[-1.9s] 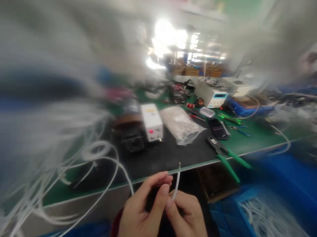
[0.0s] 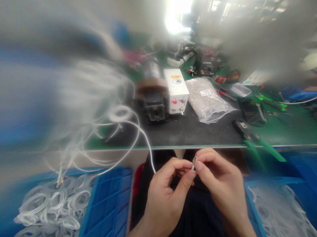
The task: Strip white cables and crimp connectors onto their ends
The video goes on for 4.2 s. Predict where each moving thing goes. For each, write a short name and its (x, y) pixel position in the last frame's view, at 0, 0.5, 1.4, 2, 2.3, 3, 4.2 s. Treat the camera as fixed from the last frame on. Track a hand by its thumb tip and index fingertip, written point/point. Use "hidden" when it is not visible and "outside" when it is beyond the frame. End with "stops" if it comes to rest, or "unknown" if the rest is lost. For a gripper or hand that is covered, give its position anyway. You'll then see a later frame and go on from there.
white cable with stripped end: (143, 133) (144, 133) (145, 134) (140, 132) (137, 130) (142, 132) (141, 131)
left hand: (193, 171)/(195, 169) (191, 172)/(194, 172) (189, 169)/(194, 172) (173, 163)/(173, 161) (170, 164)/(171, 157) (177, 158)/(179, 154) (178, 157)/(179, 157)
right hand: (196, 162)/(196, 169) (195, 165)/(197, 170) (192, 163)/(196, 169) (173, 178)/(167, 174) (191, 169)/(190, 179) (179, 181)/(185, 194) (179, 186)/(186, 201)

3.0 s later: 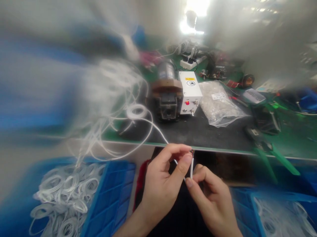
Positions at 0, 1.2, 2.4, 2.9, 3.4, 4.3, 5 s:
left hand: (188, 156)/(190, 152) (189, 155)/(189, 155) (186, 160)/(187, 162) (187, 156)/(188, 158) (185, 164)/(188, 163) (190, 165)/(191, 163) (190, 165)/(191, 162)
right hand: (188, 178)/(193, 192) (187, 183)/(193, 198) (186, 187)/(190, 197) (186, 187)/(190, 198) (188, 181)/(188, 190) (187, 177)/(186, 183) (202, 162)/(200, 158)

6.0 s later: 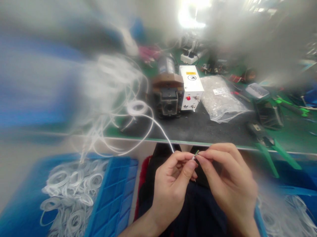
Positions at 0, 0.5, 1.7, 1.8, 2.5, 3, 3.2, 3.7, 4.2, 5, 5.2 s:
left hand: (195, 161)/(197, 160) (194, 163)/(196, 162) (190, 160)/(192, 158) (190, 160)/(192, 158) (187, 160)/(191, 160) (188, 162)/(192, 162) (190, 163)/(194, 164) (191, 165)/(195, 164) (191, 166)/(195, 164) (194, 169)/(193, 169) (195, 168)/(193, 170)
right hand: (202, 157)/(201, 157) (206, 155)/(198, 153) (198, 160)/(199, 160) (198, 159)/(198, 158) (196, 160)/(197, 163) (198, 167)/(200, 164) (197, 164)/(196, 165) (197, 165)/(197, 168) (197, 168)/(198, 169) (198, 165)/(204, 172) (198, 168)/(202, 173)

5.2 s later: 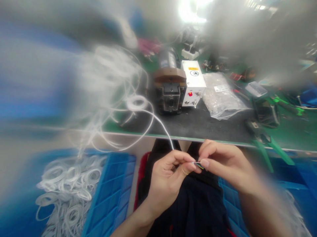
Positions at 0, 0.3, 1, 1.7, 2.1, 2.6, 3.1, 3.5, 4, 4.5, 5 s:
left hand: (196, 162)/(194, 164) (197, 164)/(194, 166) (193, 159)/(192, 159) (194, 160)/(192, 158) (192, 160)/(190, 157) (192, 160)/(191, 159) (193, 159)/(195, 160) (192, 159)/(195, 160) (190, 160)/(192, 160) (191, 161)/(194, 161) (189, 160)/(192, 160)
right hand: (200, 162)/(203, 167) (193, 157)/(200, 163) (199, 148)/(202, 154) (204, 163)/(201, 157) (202, 165)/(200, 162) (197, 159)/(198, 165) (197, 159)/(198, 162) (196, 157)/(197, 164) (194, 158)/(193, 165) (195, 158)/(193, 169) (195, 159)/(195, 168)

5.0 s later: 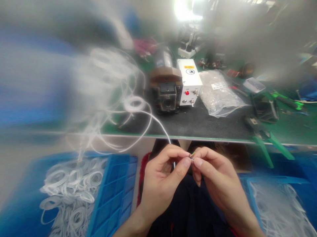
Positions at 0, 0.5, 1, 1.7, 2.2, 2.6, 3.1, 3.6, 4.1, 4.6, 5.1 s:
left hand: (187, 159)/(190, 159) (188, 157)/(186, 160) (185, 159)/(188, 160) (183, 156)/(183, 157) (188, 160)/(186, 161) (188, 161)/(187, 160) (188, 161)/(187, 161) (186, 160)/(186, 161) (188, 163)/(189, 165) (191, 163)/(192, 166) (191, 163)/(192, 166)
right hand: (193, 158)/(194, 166) (192, 161)/(192, 168) (191, 160)/(191, 166) (190, 160)/(192, 169) (191, 160)/(192, 169) (192, 160)/(193, 168) (195, 163)/(195, 165) (191, 164)/(194, 166) (195, 167)/(197, 166) (198, 160)/(198, 162) (197, 162)/(197, 163)

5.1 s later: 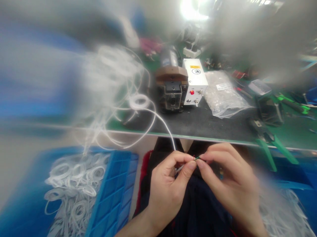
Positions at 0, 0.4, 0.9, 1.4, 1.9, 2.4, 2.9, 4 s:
right hand: (200, 161)/(201, 161) (202, 163)/(201, 162) (199, 156)/(204, 161) (197, 162)/(197, 163) (192, 161)/(195, 168) (198, 161)/(199, 166) (199, 158)/(200, 163) (200, 158)/(201, 166)

